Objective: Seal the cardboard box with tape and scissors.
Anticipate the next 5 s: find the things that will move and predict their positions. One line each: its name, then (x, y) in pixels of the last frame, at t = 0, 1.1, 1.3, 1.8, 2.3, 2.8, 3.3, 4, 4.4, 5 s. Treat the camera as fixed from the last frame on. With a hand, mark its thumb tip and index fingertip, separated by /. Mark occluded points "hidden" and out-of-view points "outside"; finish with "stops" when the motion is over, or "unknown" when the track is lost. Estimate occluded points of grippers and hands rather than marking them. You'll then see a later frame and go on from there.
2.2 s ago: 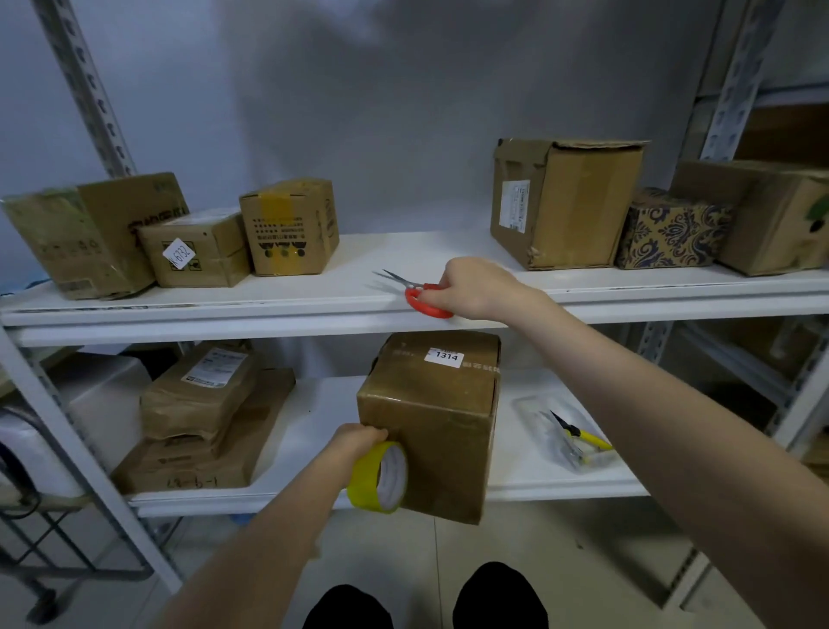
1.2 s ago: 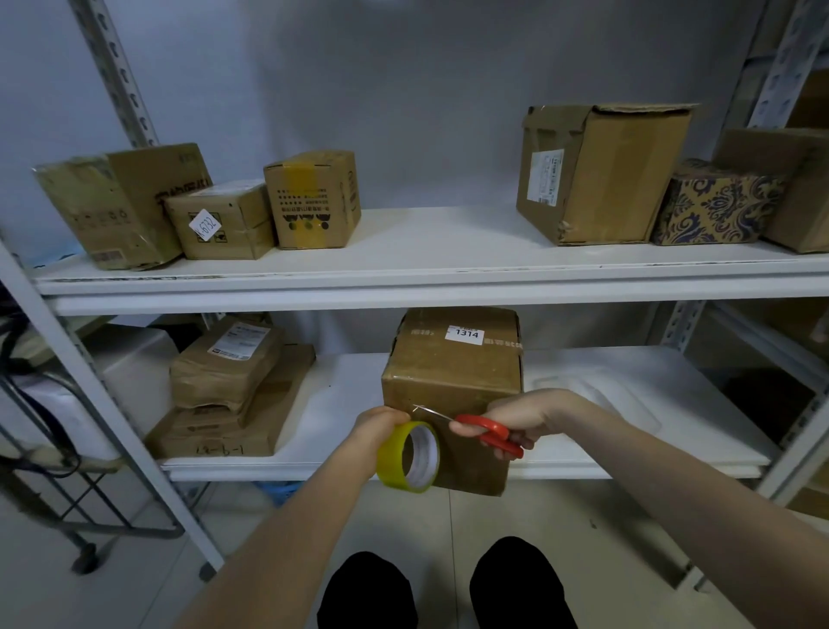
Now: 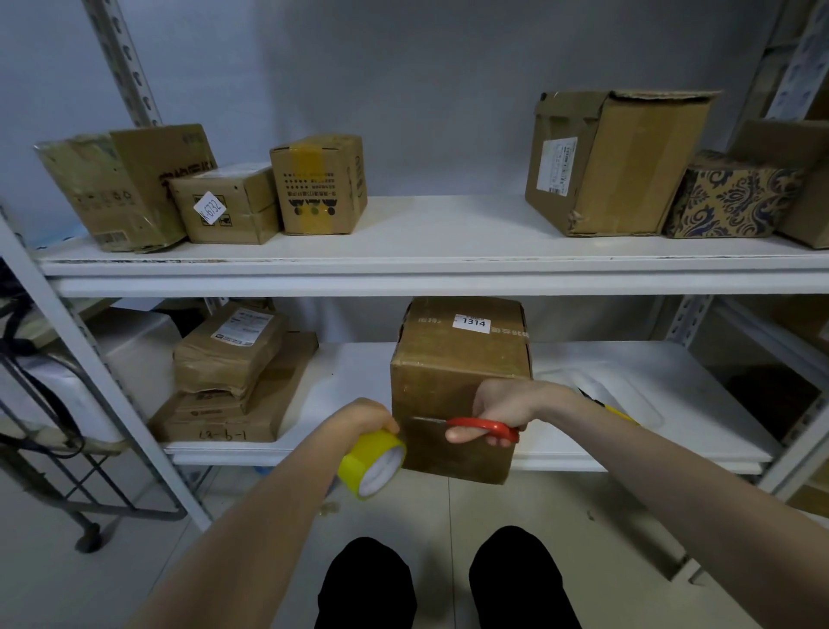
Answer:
cardboard box with 1314 label: (460, 379) (460, 379) (460, 379) (457, 386) (421, 392) (439, 388) (447, 388) stops
yellow tape roll: (372, 466) (380, 416) (375, 423) (372, 440) (360, 427) (338, 421) (359, 415) (384, 419) (390, 407) (349, 463)
red-handled scissors: (471, 428) (466, 246) (478, 242) stops
left hand: (399, 419)/(387, 419) (398, 377)/(395, 377) (394, 383)/(393, 383) (390, 402)/(392, 402) (374, 388)/(376, 387) (358, 379)/(353, 380) (375, 372)/(376, 371) (393, 372)/(406, 379) (386, 384)/(385, 393) (386, 426)/(357, 445)
right hand: (443, 428)/(485, 437) (460, 229)/(481, 230) (426, 245)/(418, 243) (410, 391)/(407, 337) (418, 364)/(427, 353) (481, 361)/(455, 336) (462, 372)/(456, 362) (402, 375)/(405, 391) (419, 365)/(423, 383) (422, 377)/(423, 391)

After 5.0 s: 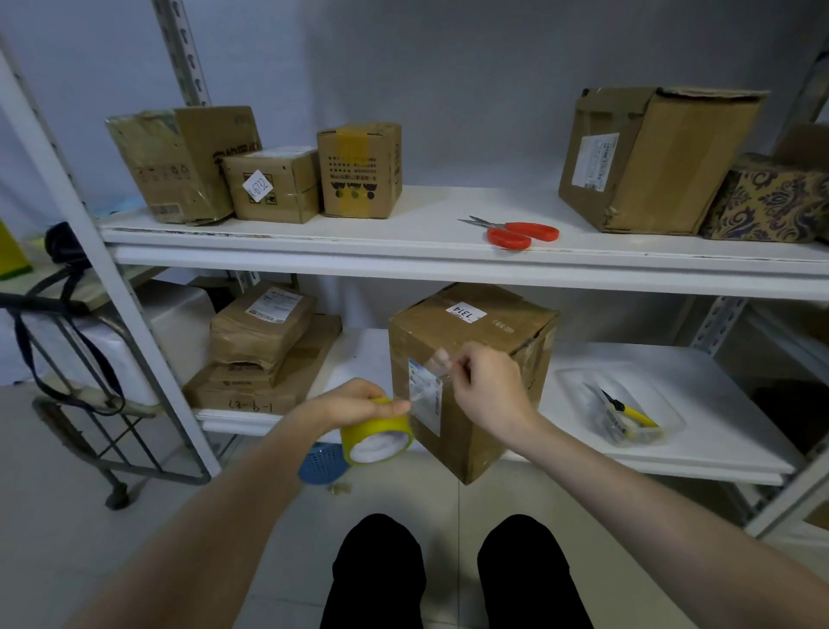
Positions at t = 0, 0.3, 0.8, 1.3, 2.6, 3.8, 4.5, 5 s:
yellow tape roll: (377, 434) (403, 420) (415, 393) (419, 400) (436, 399) (444, 425) stops
red-handled scissors: (512, 232) (512, 232) (512, 232) (512, 232) (512, 232) (512, 232) (499, 240) (543, 414)
left hand: (413, 403)/(385, 418) (432, 384)/(435, 377) (443, 355)/(430, 357) (442, 363)/(422, 356) (446, 373)/(435, 382) (460, 386)/(455, 387) (461, 386)/(459, 386) (462, 384)/(447, 385)
right hand: (452, 358)/(452, 372) (476, 334)/(479, 347) (477, 314)/(483, 325) (469, 322)/(499, 311) (467, 354)/(467, 327) (472, 370)/(476, 339) (490, 242)/(528, 236) (529, 405)/(549, 432)

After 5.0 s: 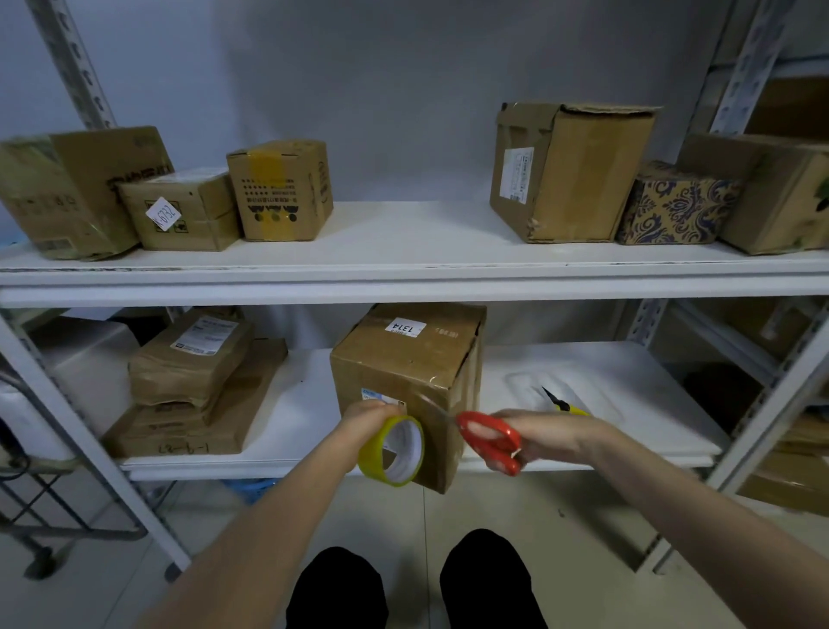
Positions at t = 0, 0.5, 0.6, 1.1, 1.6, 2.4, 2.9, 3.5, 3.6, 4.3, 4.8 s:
cardboard box with 1314 label: (412, 385) (412, 385) (412, 385) (412, 385) (412, 385) (412, 385) (412, 391) (426, 391) stops
yellow tape roll: (392, 450) (392, 453) (391, 455) (385, 456) (362, 457) (361, 432) (351, 444) (341, 436) (343, 431) (339, 413) (341, 394)
red-handled scissors: (478, 434) (464, 436) (458, 434) (448, 433) (453, 443) (448, 255) (455, 255) stops
left hand: (405, 405)/(391, 407) (403, 407)/(391, 409) (405, 410)/(393, 413) (403, 411)/(388, 410) (381, 417)/(378, 417) (379, 387)/(375, 386) (368, 400)/(363, 402) (362, 387)/(356, 392) (364, 384)/(359, 389) (354, 369)/(354, 371) (334, 361)/(332, 378)
right hand: (462, 429)/(486, 452) (449, 430)/(465, 452) (440, 431)/(461, 448) (428, 429)/(452, 443) (431, 445)/(458, 467) (435, 254)/(472, 253) (393, 399)/(395, 345) (413, 379)/(405, 349) (383, 388)/(380, 354) (353, 370)/(364, 389) (370, 356)/(377, 377)

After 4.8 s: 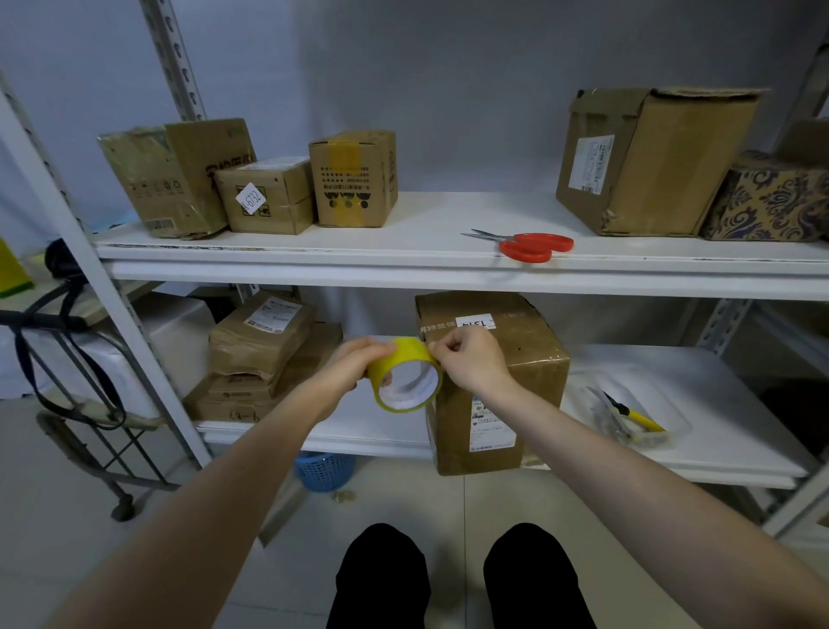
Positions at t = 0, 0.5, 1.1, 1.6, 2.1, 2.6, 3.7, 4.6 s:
yellow tape roll: (405, 375) (376, 377) (384, 382) (401, 397) (433, 416) (452, 421) (471, 431) (471, 431)
left hand: (401, 343)/(396, 359) (409, 348)/(375, 363) (410, 357)/(387, 356) (421, 371)/(436, 342) (453, 375)/(457, 354) (477, 401)/(463, 400) (478, 410)/(467, 408) (489, 401)/(487, 395)
right hand: (433, 341)/(438, 362) (467, 322)/(468, 338) (478, 339)/(485, 361) (484, 334)/(491, 327) (459, 365)/(481, 335) (475, 387)/(496, 362) (486, 382)/(501, 348) (501, 316)/(498, 314)

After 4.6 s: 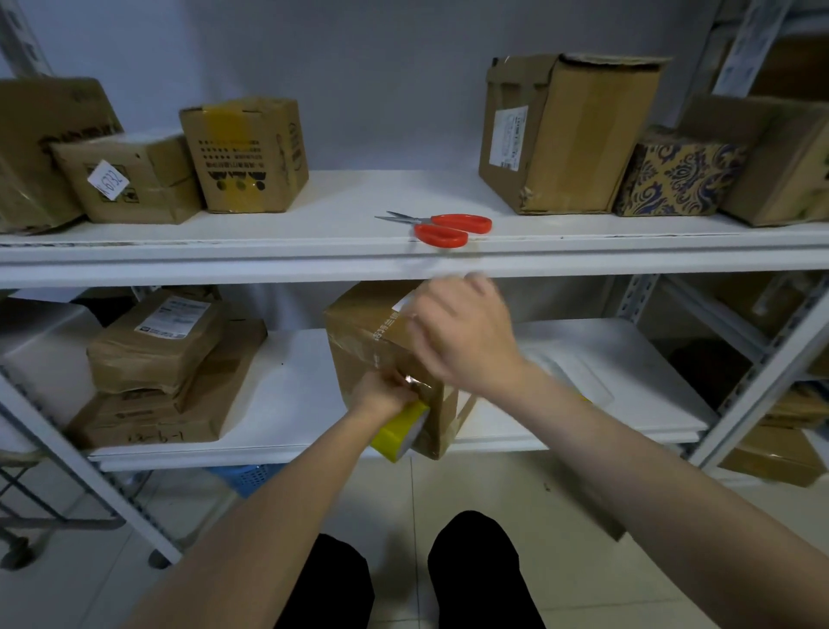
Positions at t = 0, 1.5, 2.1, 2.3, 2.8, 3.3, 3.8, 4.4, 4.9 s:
yellow tape roll: (400, 429) (399, 434) (397, 435) (397, 435) (387, 434) (378, 435) (348, 445) (355, 405) (347, 420)
red-handled scissors: (440, 228) (488, 430) (462, 419) (453, 418) (450, 411) (446, 417) (430, 414) (427, 221) (444, 221)
left hand: (418, 395)/(416, 388) (408, 392)/(408, 392) (401, 393)/(404, 392) (403, 393)/(405, 393) (398, 392)/(390, 388) (389, 395)/(389, 396) (364, 400)/(357, 400) (366, 361)/(364, 355) (356, 375)/(357, 372)
right hand: (415, 309)/(413, 307) (480, 431)/(516, 460) (450, 415)/(486, 438) (438, 412)/(477, 436) (437, 410)/(464, 423) (437, 417)/(464, 430) (425, 429)/(446, 443) (438, 191)/(445, 178) (406, 390)/(418, 353)

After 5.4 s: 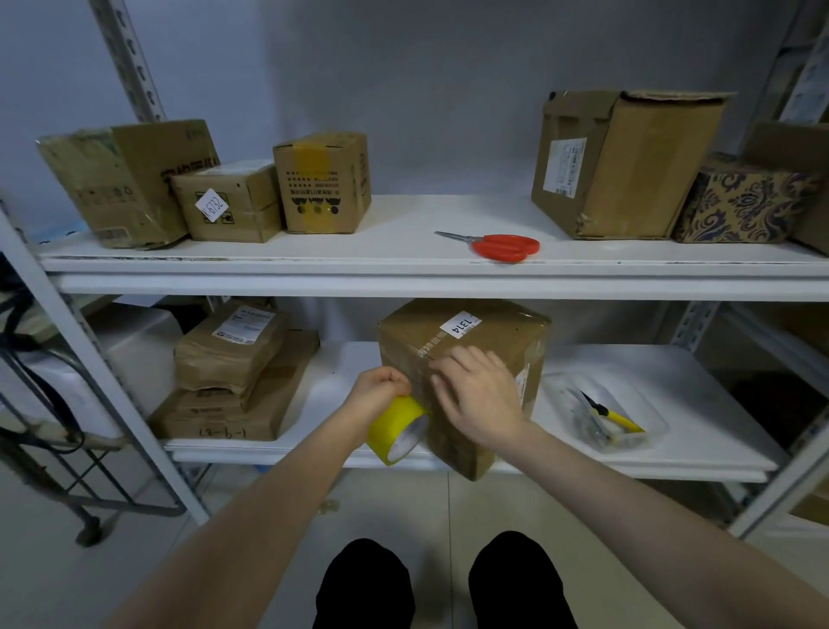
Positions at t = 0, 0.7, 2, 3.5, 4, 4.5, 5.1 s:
yellow tape roll: (398, 429) (366, 406) (313, 410) (301, 419) stops
red-handled scissors: (495, 245) (495, 245) (495, 245) (369, 423) (352, 402) (372, 420) (382, 417)
left hand: (407, 389)/(409, 388) (374, 411)/(358, 390) (308, 399)/(312, 389) (377, 433)/(392, 438) (350, 405)/(329, 401) (376, 384)/(370, 371) (504, 408)/(454, 347)
right hand: (435, 373)/(436, 369) (381, 375)/(380, 379) (348, 403)/(347, 400) (391, 395)/(389, 405) (356, 414)/(347, 411) (397, 402)/(383, 398) (537, 398)/(559, 375)

